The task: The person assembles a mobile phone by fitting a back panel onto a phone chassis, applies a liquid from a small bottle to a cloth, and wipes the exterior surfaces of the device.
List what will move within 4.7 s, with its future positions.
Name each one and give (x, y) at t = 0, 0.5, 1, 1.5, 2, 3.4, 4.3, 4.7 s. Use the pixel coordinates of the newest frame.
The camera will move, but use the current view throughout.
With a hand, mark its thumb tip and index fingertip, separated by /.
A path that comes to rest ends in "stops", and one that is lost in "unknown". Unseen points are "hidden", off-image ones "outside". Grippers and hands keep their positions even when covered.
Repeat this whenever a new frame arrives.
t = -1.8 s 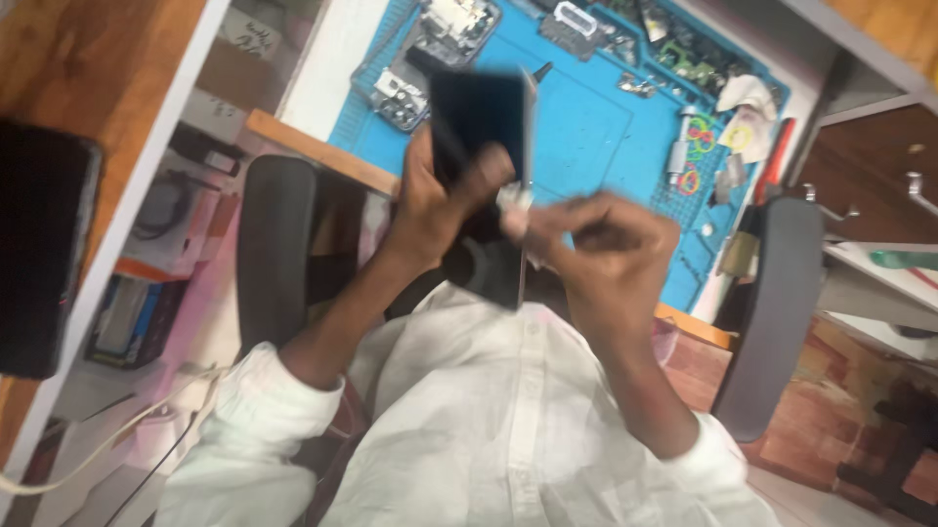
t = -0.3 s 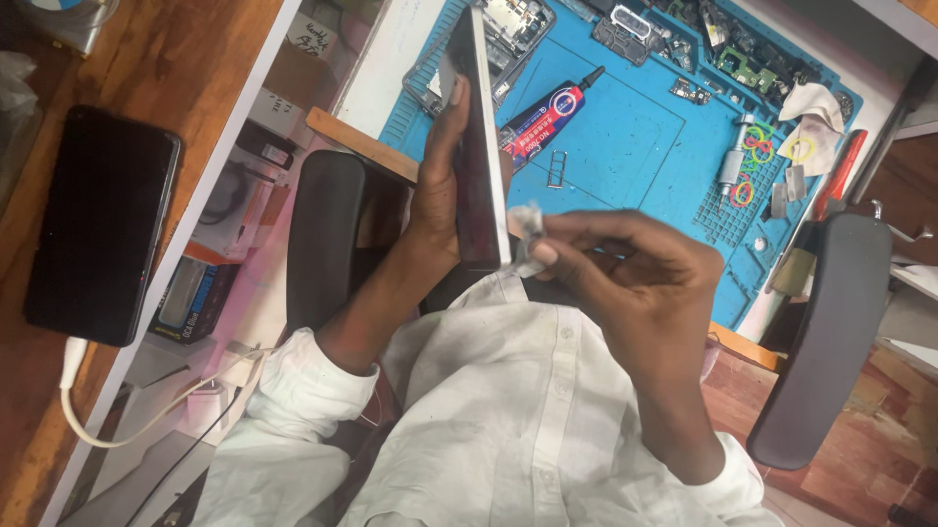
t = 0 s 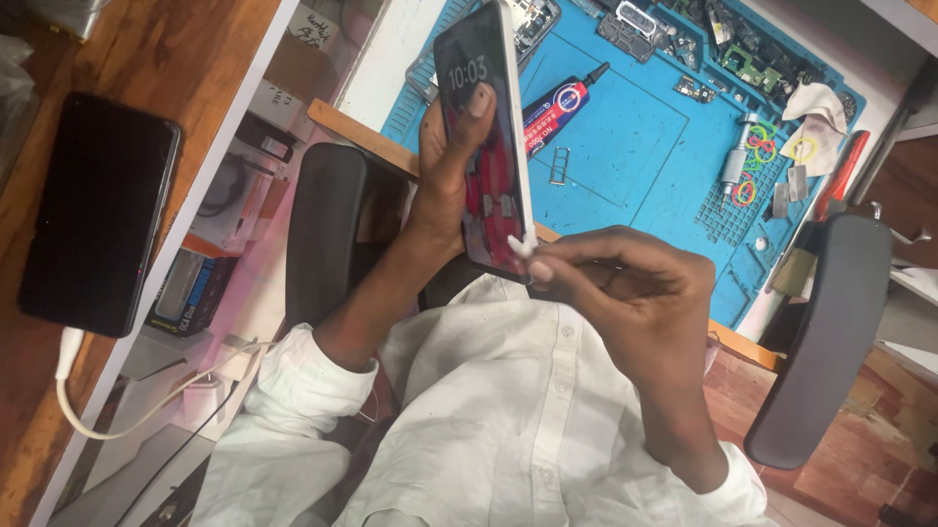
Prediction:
silver smartphone with dual cameras: (488, 142) (517, 168) (514, 187) (468, 143) (536, 193) (575, 238) (533, 201) (547, 209)
small white cleaning cloth: (523, 249) (557, 167) (552, 186) (559, 228) (577, 201) (607, 213) (574, 249) (660, 183)
left hand: (481, 98)/(502, 88) (526, 138)/(521, 105) (523, 167)/(513, 114) (449, 91)/(480, 93) (548, 194)/(548, 157) (596, 282)/(608, 211) (555, 188)/(552, 155) (572, 221)/(570, 169)
right hand: (545, 266)/(549, 242) (569, 179)/(589, 195) (566, 195)/(586, 195) (581, 237)/(591, 211) (585, 223)/(602, 205) (630, 218)/(655, 193) (581, 232)/(583, 222) (665, 193)/(671, 183)

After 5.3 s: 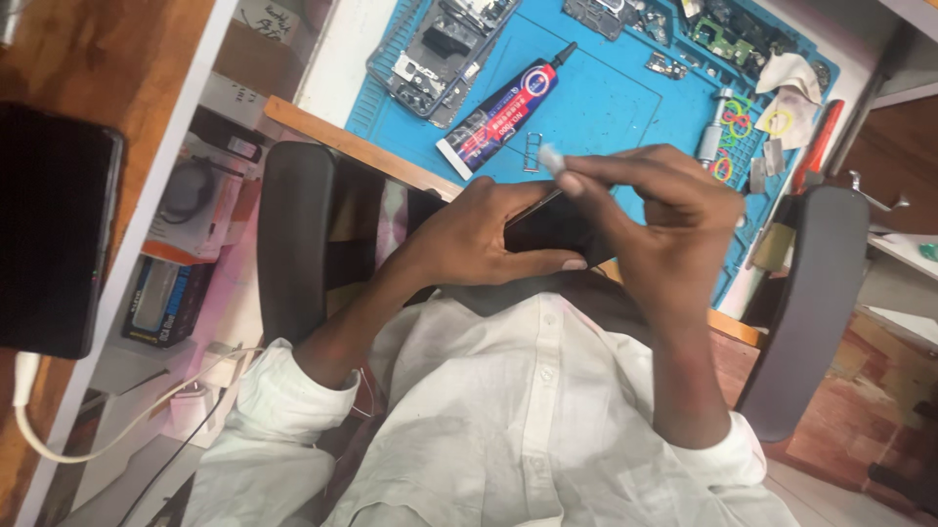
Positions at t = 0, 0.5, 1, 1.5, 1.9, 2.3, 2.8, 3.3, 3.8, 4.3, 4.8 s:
silver smartphone with dual cameras: (545, 234) (538, 234) (525, 209) (518, 212) (507, 184) (415, 124) (443, 132) (458, 139) (467, 139) (482, 163) (464, 162)
small white cleaning cloth: (551, 158) (562, 158) (624, 153) (595, 145) (648, 100) (539, 217) (543, 212) (592, 193) (554, 237) (542, 246) (548, 230)
left hand: (574, 267)/(576, 204) (566, 259)/(571, 199) (558, 199)/(558, 165) (554, 195)/(553, 168) (512, 150)/(514, 126) (362, 73)/(369, 44) (405, 90)/(410, 59) (526, 137)/(463, 60) (514, 137)/(459, 61) (510, 140)/(484, 73) (505, 144)/(459, 66)
right hand: (571, 179)/(580, 158) (576, 190)/(588, 165) (649, 165)/(647, 152) (610, 165)/(614, 145) (652, 113)/(640, 120) (564, 217)/(545, 214) (540, 223)/(544, 202) (588, 200)/(580, 204) (563, 231)/(584, 223) (547, 243)/(562, 243) (562, 229)/(575, 235)

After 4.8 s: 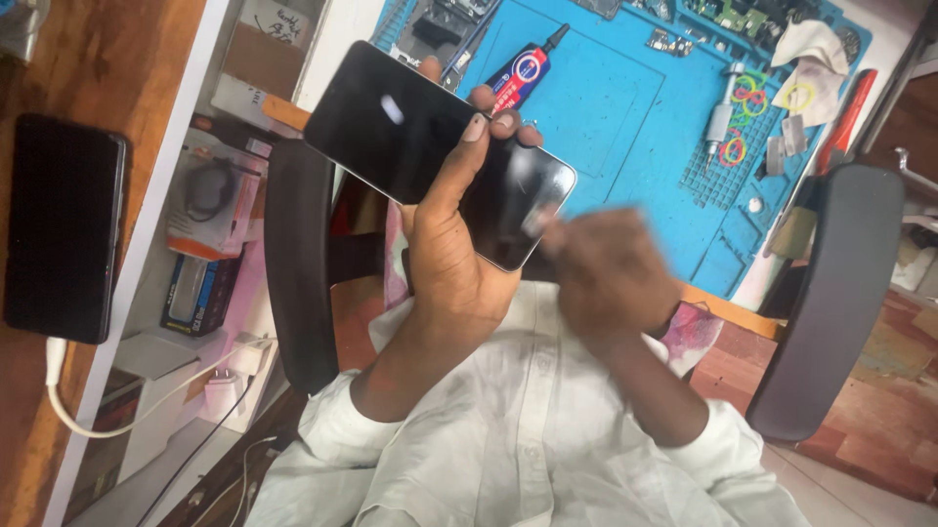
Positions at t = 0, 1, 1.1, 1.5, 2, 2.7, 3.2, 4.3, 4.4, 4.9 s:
silver smartphone with dual cameras: (441, 155) (450, 159) (458, 159) (445, 145) (437, 142) (465, 147) (466, 140) (502, 169) (537, 176) (549, 208)
small white cleaning cloth: (536, 220) (580, 226) (559, 236) (510, 275) (497, 275) (523, 267) (511, 260) (499, 217) (532, 189) (547, 205)
left hand: (474, 134)/(435, 61) (442, 121)/(464, 58) (431, 122)/(468, 62) (363, 131)/(460, 103) (376, 131)/(457, 116) (389, 108)/(475, 106) (435, 147)/(502, 116) (482, 198)/(531, 147) (494, 212)/(530, 140) (508, 255)/(534, 174)
right hand: (551, 218)/(562, 223) (589, 219)/(603, 216) (570, 236)/(577, 232) (523, 284)/(533, 262) (510, 285)/(513, 262) (525, 279)/(537, 257) (520, 272)/(533, 247) (514, 220)/(527, 201) (541, 207)/(557, 190) (553, 234)/(568, 221)

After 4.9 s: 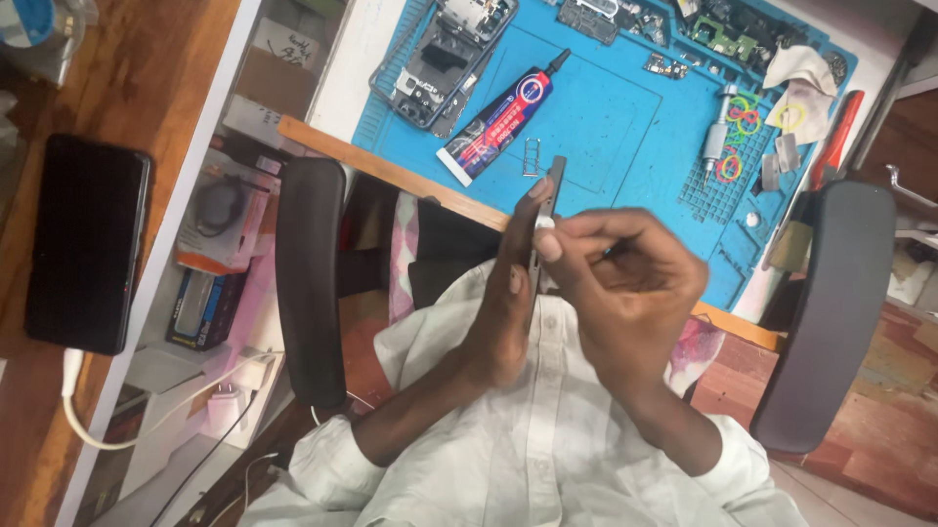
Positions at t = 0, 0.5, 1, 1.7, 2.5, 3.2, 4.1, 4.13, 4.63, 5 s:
silver smartphone with dual cameras: (545, 227) (498, 219) (499, 183) (469, 193) (477, 184) (459, 198) (546, 234) (543, 242) (529, 267) (532, 259)
small white cleaning cloth: (544, 224) (491, 279) (486, 272) (587, 273) (557, 277) (496, 314) (542, 185) (532, 201) (542, 176) (525, 226)
left hand: (508, 272)/(530, 195) (445, 230)/(521, 199) (444, 193)/(528, 182) (382, 150)/(474, 106) (392, 136)/(503, 109) (379, 171)/(469, 133) (508, 258)/(543, 171) (505, 256)/(541, 168) (484, 244)/(537, 181) (513, 236)/(540, 161)
right hand: (550, 251)/(564, 238) (508, 287)/(517, 264) (500, 283)/(509, 265) (592, 273)/(597, 249) (576, 282)/(564, 264) (521, 310)/(511, 297) (556, 195)/(571, 187) (543, 209)/(555, 200) (549, 186)/(560, 167) (568, 220)/(545, 199)

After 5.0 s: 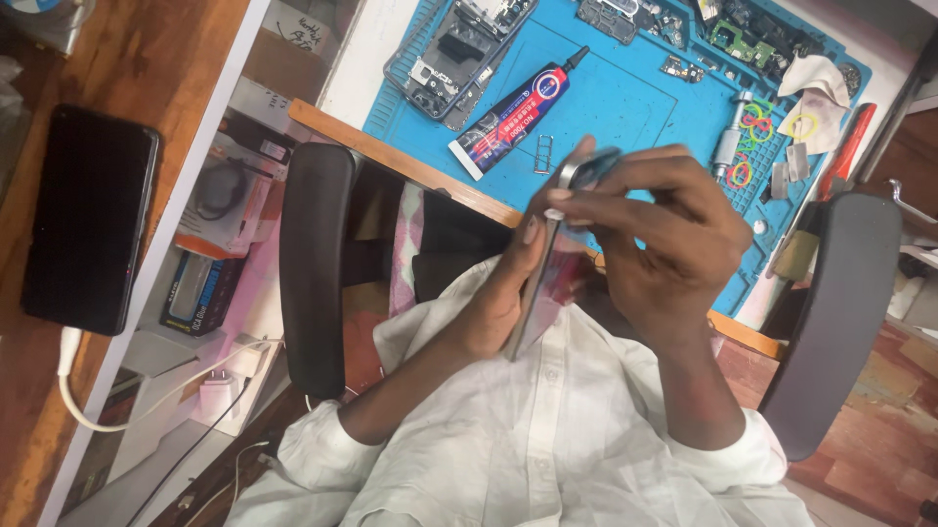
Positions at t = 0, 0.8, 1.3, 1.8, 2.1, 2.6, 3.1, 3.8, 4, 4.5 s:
silver smartphone with dual cameras: (557, 249) (532, 254) (510, 249) (512, 240) (517, 243) (519, 259) (507, 246) (509, 223) (429, 172) (441, 166)
small white cleaning cloth: (554, 214) (593, 183) (553, 206) (556, 225) (564, 181) (561, 188) (547, 231) (552, 161) (500, 257) (513, 248)
left hand: (543, 224)/(570, 149) (554, 247)/(519, 180) (537, 233)/(491, 176) (538, 227)/(497, 184) (532, 228)/(472, 156) (536, 236)/(496, 155) (533, 236)/(491, 151) (523, 197)/(470, 122) (429, 138)/(393, 92) (425, 119)/(395, 49)
right hand: (598, 211)/(580, 187) (604, 197)/(623, 190) (568, 222)/(580, 214) (567, 237)/(581, 236) (570, 211)/(586, 221) (566, 197)/(591, 204) (559, 243)/(580, 247) (556, 199)/(578, 201) (512, 264)/(526, 257) (543, 258)/(521, 246)

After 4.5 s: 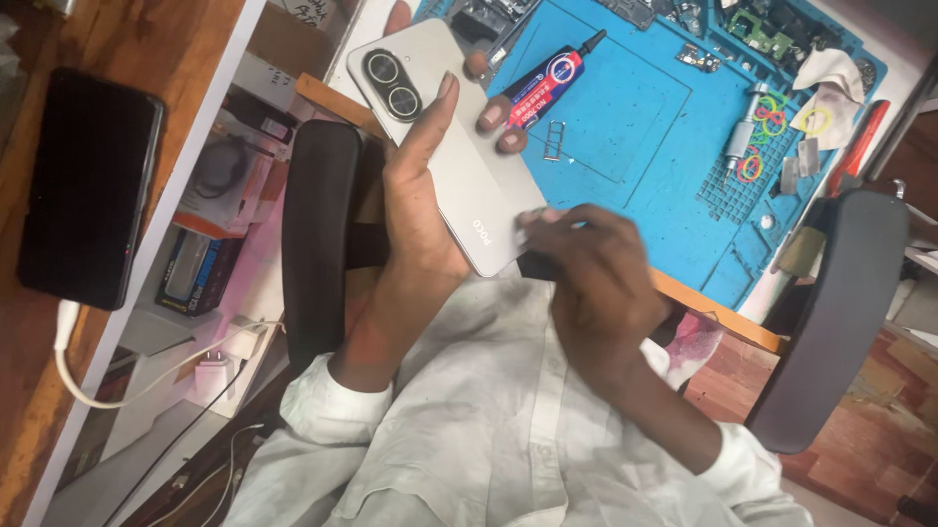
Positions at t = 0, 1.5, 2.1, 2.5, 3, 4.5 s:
silver smartphone with dual cameras: (450, 146) (520, 188) (538, 210) (560, 209) (575, 230) (545, 157)
small white cleaning cloth: (522, 234) hidden hidden hidden (564, 238) (509, 282)
left hand: (435, 96)/(403, 20) (434, 106)/(545, 79) (464, 114)/(554, 93) (497, 121)/(597, 82) (525, 124)/(622, 91) (486, 39)/outside
right hand: (551, 246)/(531, 232) (446, 329)/(466, 207) (494, 291)/(552, 180) (496, 327)/(565, 199) (553, 323)/(556, 246) (544, 276)/(529, 262)

